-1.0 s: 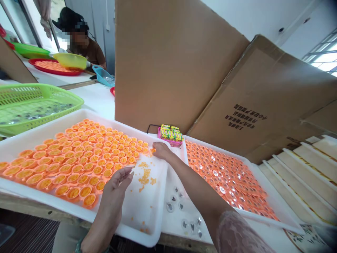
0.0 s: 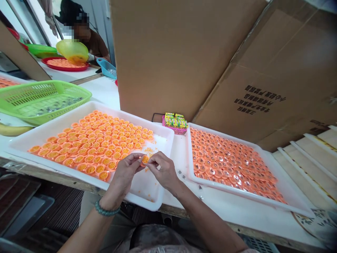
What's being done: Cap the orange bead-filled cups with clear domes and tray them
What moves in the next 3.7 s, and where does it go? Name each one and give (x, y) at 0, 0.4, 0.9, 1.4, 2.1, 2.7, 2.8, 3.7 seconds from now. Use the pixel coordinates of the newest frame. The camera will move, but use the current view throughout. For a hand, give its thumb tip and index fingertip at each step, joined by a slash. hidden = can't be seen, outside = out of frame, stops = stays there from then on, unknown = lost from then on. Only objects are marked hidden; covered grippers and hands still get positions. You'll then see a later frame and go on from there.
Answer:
clear plastic dome: (174, 185) (174, 185) (174, 185) (174, 185) (176, 184) (175, 176) (170, 172) (157, 163)
left hand: (146, 157)/(145, 156) (146, 158)/(146, 156) (150, 160)/(148, 159) (152, 162)/(149, 161) (152, 162)/(149, 161) (152, 163)/(150, 158) (153, 165)/(150, 157) (153, 170)/(153, 158)
right hand: (148, 165)/(148, 165) (152, 164)/(145, 161) (166, 175)/(160, 172) (179, 184)/(174, 181) (177, 187)/(174, 186) (178, 174)/(174, 164) (173, 170)/(170, 163) (155, 160)/(153, 159)

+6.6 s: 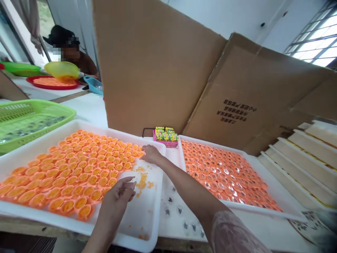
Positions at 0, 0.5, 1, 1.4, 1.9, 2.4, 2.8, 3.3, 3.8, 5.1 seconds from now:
orange bead-filled cup: (142, 154) (142, 161) (139, 184) (138, 191) (134, 195) (138, 194) (137, 195) (133, 194) (136, 194) (136, 191)
clear plastic dome: (167, 212) (167, 212) (167, 212) (167, 212) (167, 212) (170, 219) (168, 213) (165, 206) (161, 197) (146, 186)
left hand: (136, 183)/(133, 179) (132, 181)/(131, 177) (131, 182)/(133, 176) (137, 187)/(141, 184) (140, 184)/(139, 189) (142, 189)/(141, 187) (140, 184)/(140, 187) (131, 180)/(138, 185) (140, 188)/(140, 181) (136, 185)/(139, 183)
right hand: (140, 159)/(142, 152) (143, 166)/(141, 161) (140, 189)/(138, 183) (138, 193)/(134, 187) (169, 211)/(166, 205) (171, 223)/(167, 220) (174, 221)/(170, 223) (176, 220)/(170, 219) (163, 192)/(162, 189) (144, 189)/(146, 186)

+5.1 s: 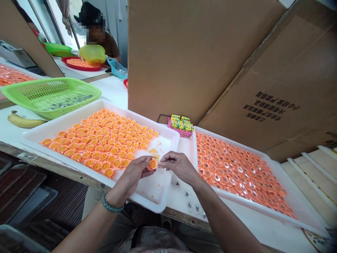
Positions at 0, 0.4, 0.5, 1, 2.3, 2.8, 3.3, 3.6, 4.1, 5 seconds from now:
orange bead-filled cup: (153, 164) (153, 165) (153, 165) (151, 163) (194, 173) (279, 193) hidden hidden hidden hidden
orange bead-filled cup: (156, 134) (156, 134) (156, 134) (156, 134) (156, 134) (156, 134) (156, 134) (156, 134) (160, 138) (151, 164)
clear plastic dome: (160, 164) (155, 162) (154, 162) (152, 162) (195, 172) (281, 192) hidden hidden hidden hidden
left hand: (153, 159)/(155, 160) (159, 163)/(159, 160) stops
right hand: (159, 164)/(161, 163) (156, 161)/(156, 161) (158, 160)/(156, 161) (154, 169)/(151, 161) (199, 173)/(194, 169) (276, 182)/(275, 180) (262, 173)/(262, 173) (182, 139)/(178, 137) (161, 139)/(158, 137) (168, 169)/(167, 158)

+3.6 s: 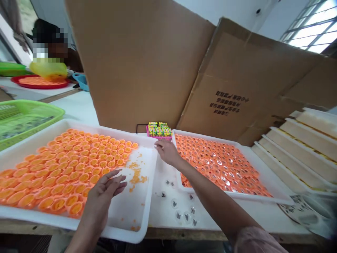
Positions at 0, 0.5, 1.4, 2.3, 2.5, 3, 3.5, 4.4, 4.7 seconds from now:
orange bead-filled cup: (135, 145) (140, 149) (126, 183) stops
clear plastic dome: (174, 204) (174, 204) hidden (164, 197) (165, 198) (162, 185) (129, 180) (126, 181) (126, 184)
left hand: (123, 177)/(120, 171) (120, 175)/(122, 172) (123, 178)/(129, 176) (125, 179)/(129, 178) (125, 178)/(129, 178) (126, 179)/(130, 177) (130, 187)/(135, 179) (131, 184)/(135, 176) (128, 184)/(132, 177)
right hand: (159, 146)/(155, 146) (141, 150)/(138, 149) (144, 185)/(141, 173) (163, 198)/(161, 196) (163, 200)/(163, 197) (160, 188)/(160, 185) (130, 181)/(127, 182) (131, 190)/(123, 179) (127, 191)/(122, 178)

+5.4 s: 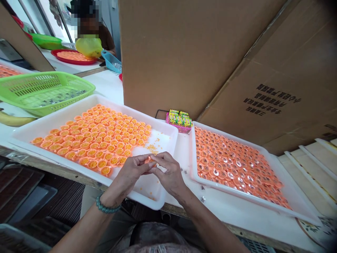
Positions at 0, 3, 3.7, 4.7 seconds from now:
orange bead-filled cup: hidden hidden (151, 134) (147, 153)
left hand: (156, 163)/(159, 156) (164, 164)/(156, 160) (147, 153)/(147, 151) (143, 151)/(146, 147)
right hand: (151, 167)/(149, 155) (258, 162)/(258, 160) (153, 137)/(149, 135) (150, 156)/(143, 147)

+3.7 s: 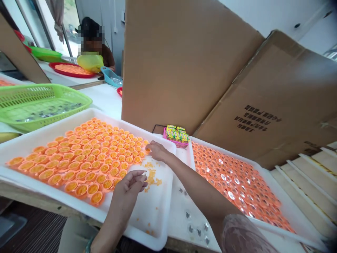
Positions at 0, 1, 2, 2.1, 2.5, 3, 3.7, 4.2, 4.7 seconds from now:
orange bead-filled cup: (148, 150) (146, 176) (148, 182) (149, 182) (149, 184) (149, 192) (149, 186) stops
left hand: (147, 176)/(145, 173) (142, 174)/(144, 169) (149, 180)/(150, 175) (149, 179)/(150, 176) (149, 180)/(148, 178) (154, 185)/(151, 180) (153, 183)/(151, 179) (149, 180)/(153, 180) (150, 182)/(150, 180)
right hand: (150, 153)/(146, 151) (149, 179)/(141, 169) (155, 186)/(148, 181) (155, 185)/(148, 184) (156, 192)/(152, 185) (152, 197)/(151, 199) (181, 197)/(178, 189) (179, 199)/(174, 198) (179, 200)/(178, 200)

